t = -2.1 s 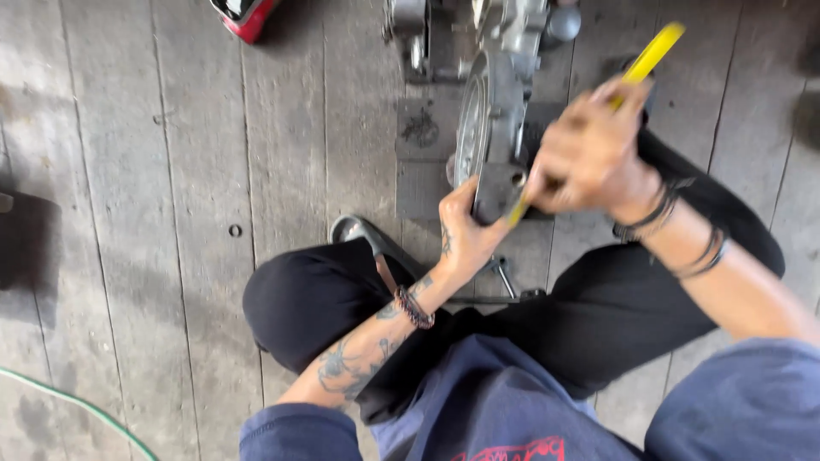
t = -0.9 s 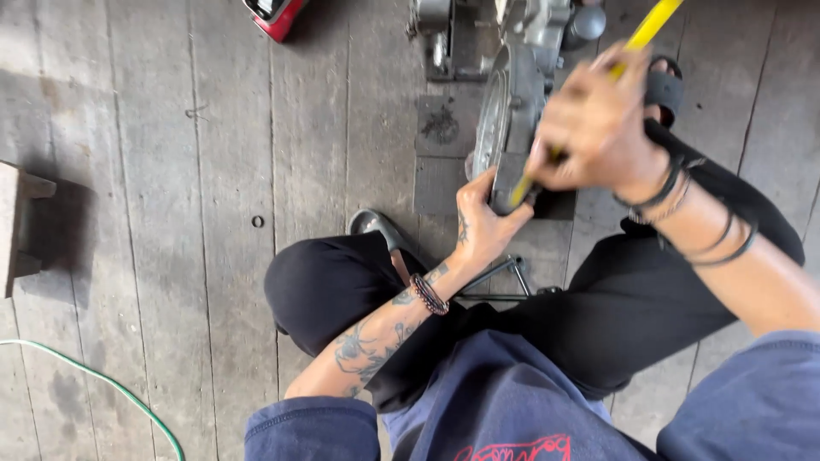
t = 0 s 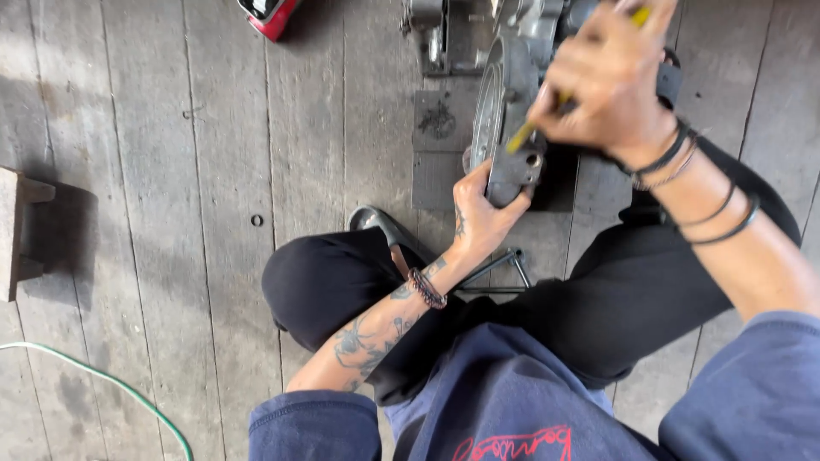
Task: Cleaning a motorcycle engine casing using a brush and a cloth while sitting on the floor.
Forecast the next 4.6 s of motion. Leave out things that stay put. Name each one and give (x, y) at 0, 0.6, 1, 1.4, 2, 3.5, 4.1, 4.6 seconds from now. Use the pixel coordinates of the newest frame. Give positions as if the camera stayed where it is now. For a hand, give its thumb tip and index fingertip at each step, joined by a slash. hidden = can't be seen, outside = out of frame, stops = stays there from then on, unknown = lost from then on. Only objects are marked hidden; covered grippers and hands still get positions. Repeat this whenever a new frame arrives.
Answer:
yellow-handled wire brush: (587, 69) (583, 75) (552, 89) (572, 78) (551, 89) (573, 79) (611, 119) (601, 123)
grey metal engine casing: (510, 100) (514, 90) (510, 86) (506, 95) (511, 80) (520, 83) (516, 93) (514, 86)
left hand: (524, 189)/(513, 175) (525, 188)/(503, 150) (525, 190)/(512, 161) (522, 191)/(505, 158) (518, 187)/(505, 148) (521, 192)/(504, 186) (524, 195)/(508, 194) (519, 193)/(501, 189)
right hand: (546, 75)/(566, 93) (528, 98)/(547, 115) (501, 117)/(520, 129) (528, 98)/(546, 114) (501, 118)/(517, 124) (525, 86)/(541, 99) (546, 121)/(540, 114) (531, 136)/(539, 132)

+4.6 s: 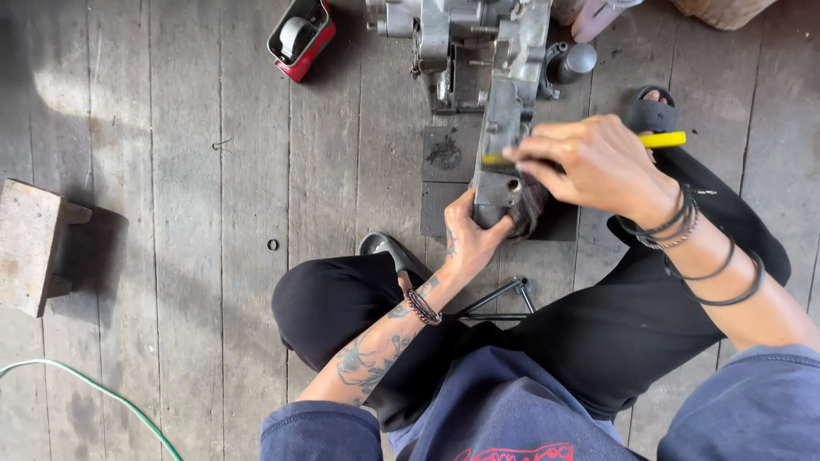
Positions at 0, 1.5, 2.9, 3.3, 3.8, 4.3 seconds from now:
yellow-handled wire brush: (583, 150) (579, 65) (567, 94) (558, 97) (565, 101) (589, 94)
grey metal engine casing: (506, 122) (508, 129) (499, 130) (497, 130) (493, 133) (507, 124)
left hand: (515, 217)/(498, 214) (515, 220)/(499, 219) (505, 222)/(491, 218) (501, 218)/(487, 216) (498, 215)/(485, 211) (510, 212)/(496, 204)
right hand: (521, 163)/(528, 160) (526, 91)/(532, 89) (516, 101)/(515, 105) (510, 97)/(508, 100) (514, 108)/(514, 103) (534, 101)/(536, 99)

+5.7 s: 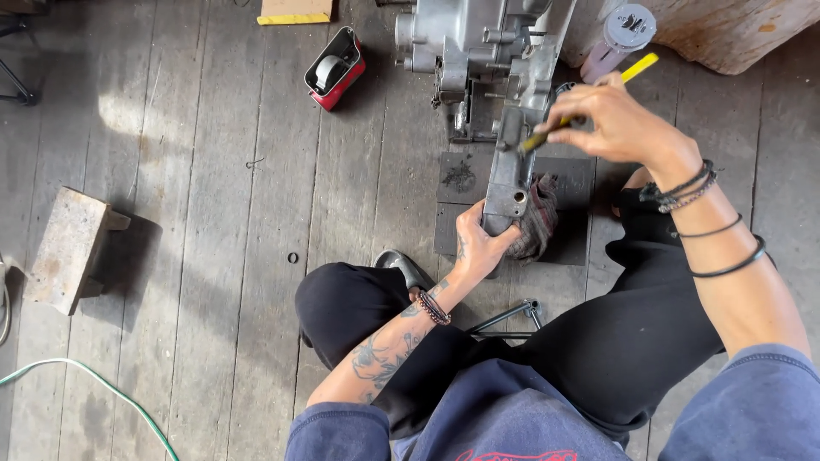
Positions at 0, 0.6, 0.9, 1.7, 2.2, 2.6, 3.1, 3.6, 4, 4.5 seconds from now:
yellow-handled wire brush: (589, 102) (593, 96) (589, 105) (605, 92) (599, 96) (589, 129) (601, 162) (566, 185) (547, 207) (551, 195)
left hand: (514, 228)/(507, 213) (514, 228)/(507, 211) (515, 230)/(509, 214) (515, 232)/(509, 219) (515, 234)/(509, 220) (516, 235)/(509, 219) (524, 231)/(510, 230) (520, 224)/(509, 219) stops
right hand: (551, 140)/(547, 133) (553, 133)/(551, 125) (551, 145)/(551, 138) (561, 128)/(558, 122) (558, 131)/(555, 124) (579, 161)/(567, 92) (561, 182)/(536, 165) (557, 170)/(542, 133) (541, 192)/(533, 179) (541, 188)/(538, 190)

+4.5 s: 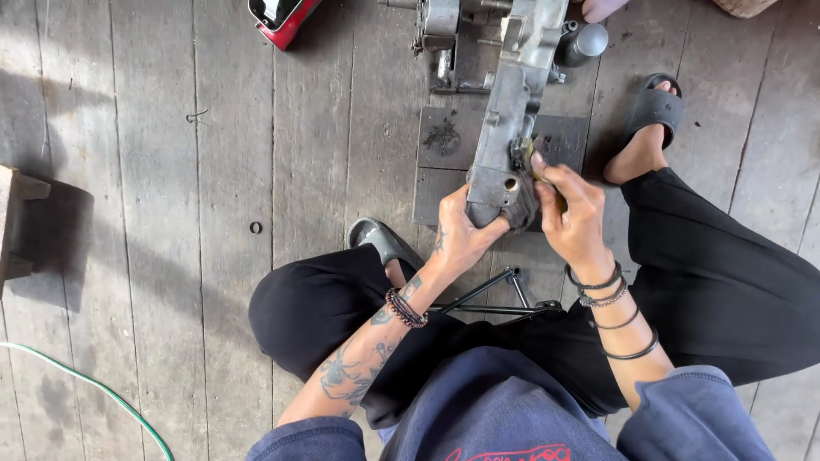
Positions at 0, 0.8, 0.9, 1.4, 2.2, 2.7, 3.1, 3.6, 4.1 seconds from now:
yellow-handled wire brush: (548, 187) (555, 174) (568, 150) (601, 154) (598, 141) (603, 66) (580, 36) (556, 58) (537, 51)
grey metal engine casing: (509, 118) (509, 112) (510, 115) (512, 119) (506, 134) (511, 129) (508, 134) (499, 135) (501, 131)
left hand: (510, 217)/(494, 211) (512, 210)/(494, 197) (512, 213)/(498, 202) (513, 219)/(509, 202) (519, 224)/(518, 204) (524, 223)/(522, 205) (519, 226)/(515, 212) (519, 230)/(504, 224) (516, 228)/(516, 207)
right hand: (538, 179)/(534, 179) (528, 163)/(532, 182) (545, 137)/(548, 163) (558, 148)/(547, 139) (550, 140)/(542, 129) (556, 106)/(565, 98) (532, 65)/(555, 74) (521, 80)/(553, 88) (508, 89)/(533, 89)

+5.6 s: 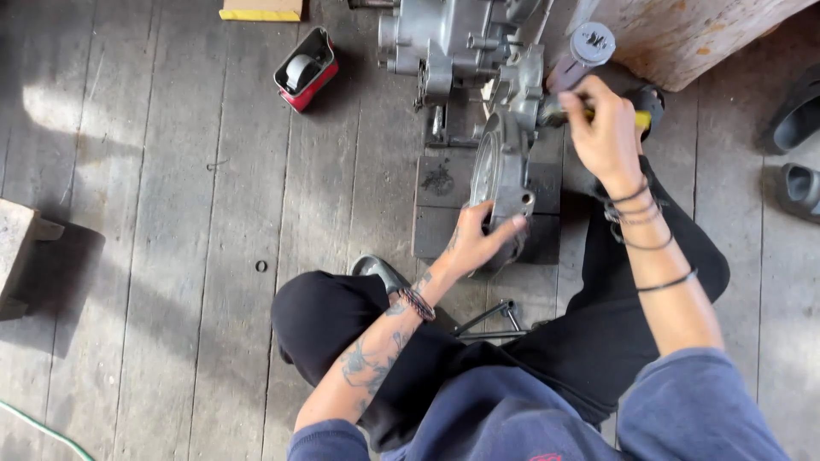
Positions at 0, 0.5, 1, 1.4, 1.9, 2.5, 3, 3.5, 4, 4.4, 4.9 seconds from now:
yellow-handled wire brush: (596, 117) (532, 292) (541, 264) (528, 256) (514, 280) (574, 258) (569, 258) (565, 259) (550, 270) (545, 271) (543, 274)
grey metal engine casing: (507, 151) (529, 153) (530, 164) (528, 156) (528, 152) (526, 158) stops
left hand: (521, 223)/(507, 224) (536, 185)/(519, 206) (529, 177)/(534, 184) (524, 176)/(532, 165) (522, 173)/(524, 163) (529, 176)/(538, 162) (529, 175)/(536, 162) (532, 179)/(535, 160) stops
right hand: (565, 100)/(569, 104) (534, 273)/(542, 248) (536, 255)/(541, 235) (522, 251)/(530, 233) (510, 270)/(517, 253) (547, 252)/(557, 248) (533, 260)/(541, 259) (529, 247)/(541, 260) (518, 261)/(527, 272) (516, 263)/(523, 269) (513, 264)/(519, 270)

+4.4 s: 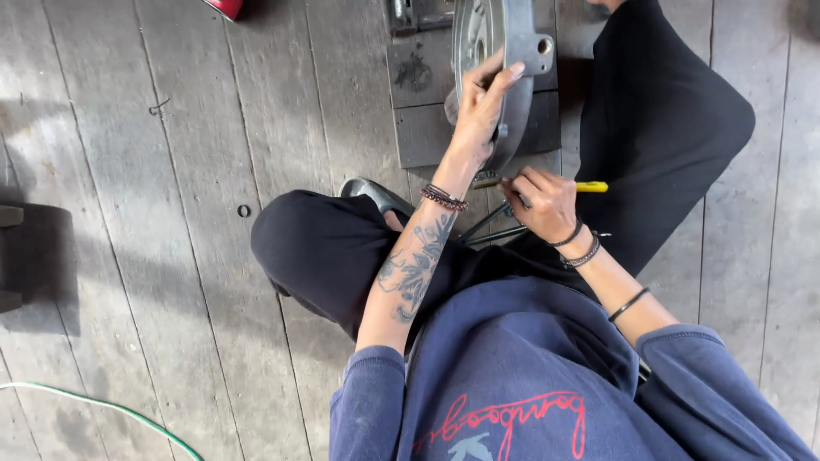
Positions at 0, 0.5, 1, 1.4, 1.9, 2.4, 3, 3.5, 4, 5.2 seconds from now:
yellow-handled wire brush: (539, 184) (538, 188) (539, 185) (562, 166) (550, 160) (543, 149) (562, 102) (501, 154) (504, 127) (488, 131)
grey metal engine casing: (504, 49) (502, 53) (500, 49) (498, 61) (494, 43) (483, 46) (480, 47) (485, 43) (472, 38) (470, 39)
left hand: (519, 72)/(518, 43) (519, 73)/(520, 45) (516, 72)/(519, 44) (505, 79)/(508, 54) (485, 74)/(484, 53) (467, 74)/(478, 57) (436, 66)/(483, 57) (477, 71)/(486, 63) (461, 65)/(470, 58) (461, 63)/(462, 69)
right hand: (506, 181)/(514, 187) (503, 182)/(510, 188) (504, 184)/(511, 184) (519, 172)/(532, 178) (516, 172)/(527, 172) (505, 157)/(518, 161) (510, 97)/(520, 95) (487, 146)/(495, 152) (493, 124)/(494, 122) (480, 121)/(479, 134)

